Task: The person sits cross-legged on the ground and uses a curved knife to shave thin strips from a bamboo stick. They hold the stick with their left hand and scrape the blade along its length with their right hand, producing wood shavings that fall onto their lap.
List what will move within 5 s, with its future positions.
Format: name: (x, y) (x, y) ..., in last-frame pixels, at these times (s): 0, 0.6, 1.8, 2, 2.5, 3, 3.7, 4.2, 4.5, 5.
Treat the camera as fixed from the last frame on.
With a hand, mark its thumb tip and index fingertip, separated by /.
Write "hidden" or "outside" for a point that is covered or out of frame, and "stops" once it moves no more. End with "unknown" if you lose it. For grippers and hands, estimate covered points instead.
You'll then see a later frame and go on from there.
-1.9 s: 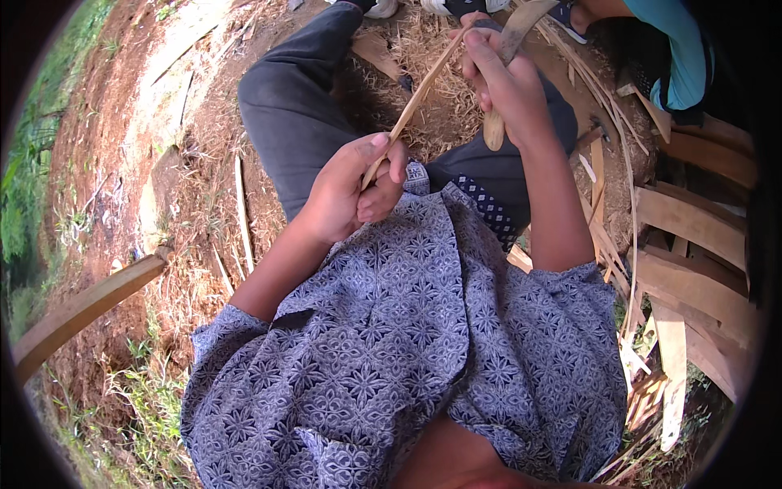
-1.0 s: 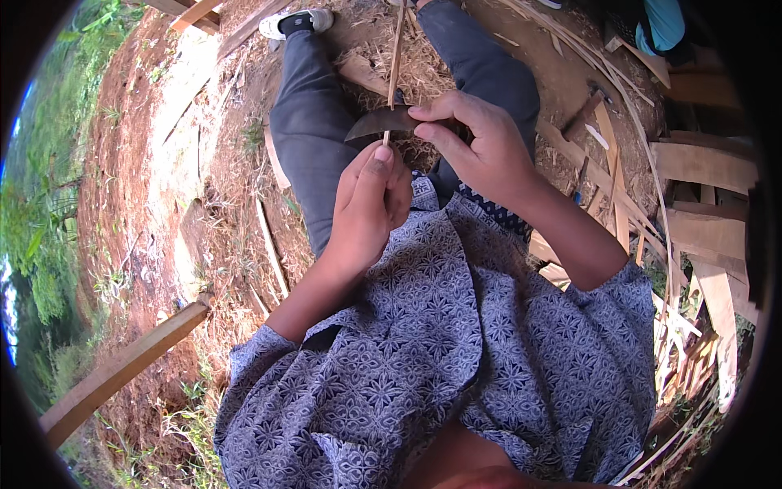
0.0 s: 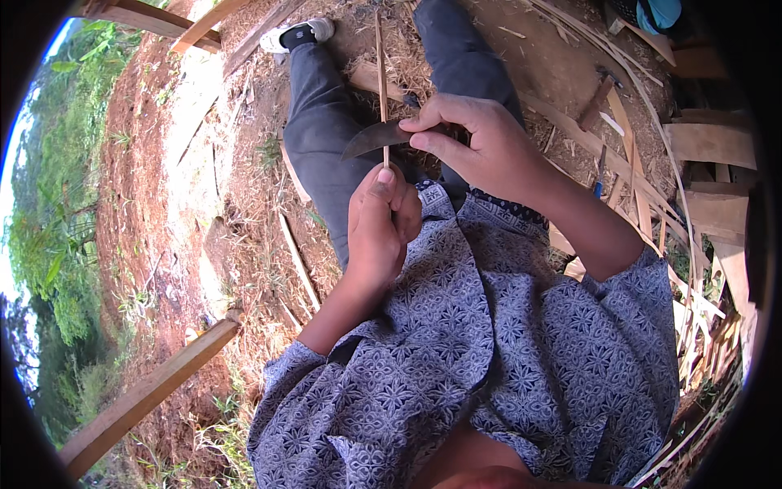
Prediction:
thin bamboo stick: (384, 104) (383, 111) (389, 101) (402, 101) (398, 102) (410, 113) (416, 103) (435, 110) (420, 99) (420, 99)
curved knife with wooden handle: (403, 131) (479, 68) (413, 154) (430, 112) (421, 159) (524, 97) (441, 120) (515, 92) (455, 132) (453, 127)
left hand: (380, 166)/(395, 201) (382, 180)/(393, 213) (394, 172)/(405, 200) (406, 178)/(413, 208) (403, 177)/(416, 206) (408, 186)/(417, 214) (416, 184)/(424, 210) (408, 175)/(429, 191) (398, 170)/(421, 183) (408, 176)/(429, 191)
right hand: (418, 141)/(411, 130) (487, 88)/(479, 78) (425, 166)/(418, 152) (442, 126)/(442, 118) (431, 172)/(426, 157) (514, 70)/(510, 57) (447, 135)/(444, 120) (506, 81)/(501, 69) (458, 152)/(453, 130) (454, 146)/(450, 129)

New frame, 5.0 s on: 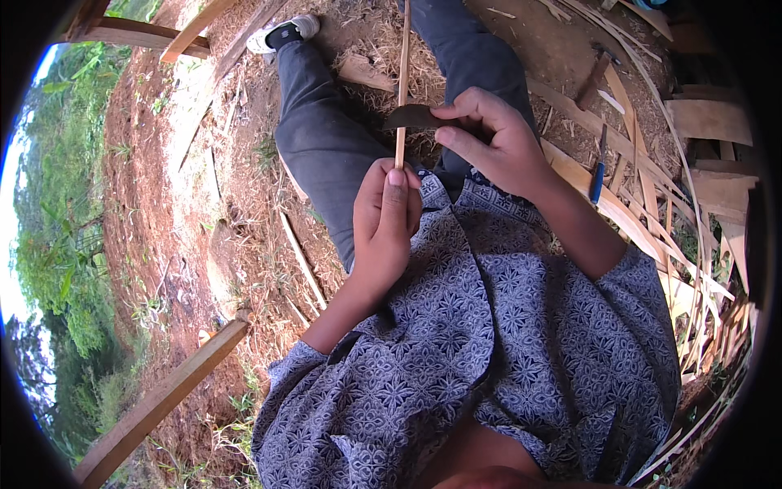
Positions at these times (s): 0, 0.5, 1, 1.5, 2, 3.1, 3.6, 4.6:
thin bamboo stick: (402, 93) (412, 92) (421, 103) (407, 95) (421, 118) (428, 110) (370, 134) (343, 108)
curved knife with wooden handle: (437, 117) (431, 113) (515, 75) (435, 117) (564, 36) (479, 67) (527, 27) (567, 192)
left hand: (395, 169)/(418, 182) (401, 171)/(421, 191) (400, 180)/(421, 202) (395, 183)/(414, 194) (406, 199)/(422, 213) (405, 161)/(427, 175) (378, 171)/(400, 174) (378, 135)/(401, 119)
right hand: (440, 136)/(435, 119) (437, 130)/(434, 112) (503, 56)/(508, 42) (442, 133)/(439, 114) (566, 21)/(571, 19) (447, 59)/(448, 88) (497, 18)/(498, 27) (564, 178)/(566, 172)

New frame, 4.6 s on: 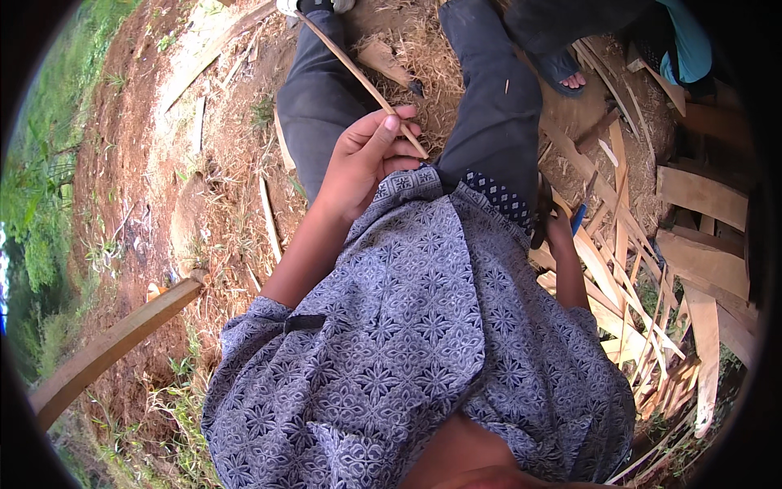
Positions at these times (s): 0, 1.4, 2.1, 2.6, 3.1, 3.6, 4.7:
thin bamboo stick: (363, 82) (361, 59) (364, 59) (371, 65) (375, 66) (376, 62) (382, 58)
curved knife with wooden handle: (541, 220) (406, 88) (384, 90) (386, 89) (384, 89) (390, 85) (398, 86)
left hand: (388, 116)/(413, 108) (337, 48)/(339, 45) (348, 48)/(341, 47) (353, 55)/(352, 50) (357, 57)/(356, 51) stops
right hand: (542, 206)/(545, 201) (409, 104)/(409, 92) (393, 105)/(392, 91) (396, 105)/(393, 91) (393, 109)/(387, 94) (399, 100)/(395, 87) (406, 97)/(401, 89)

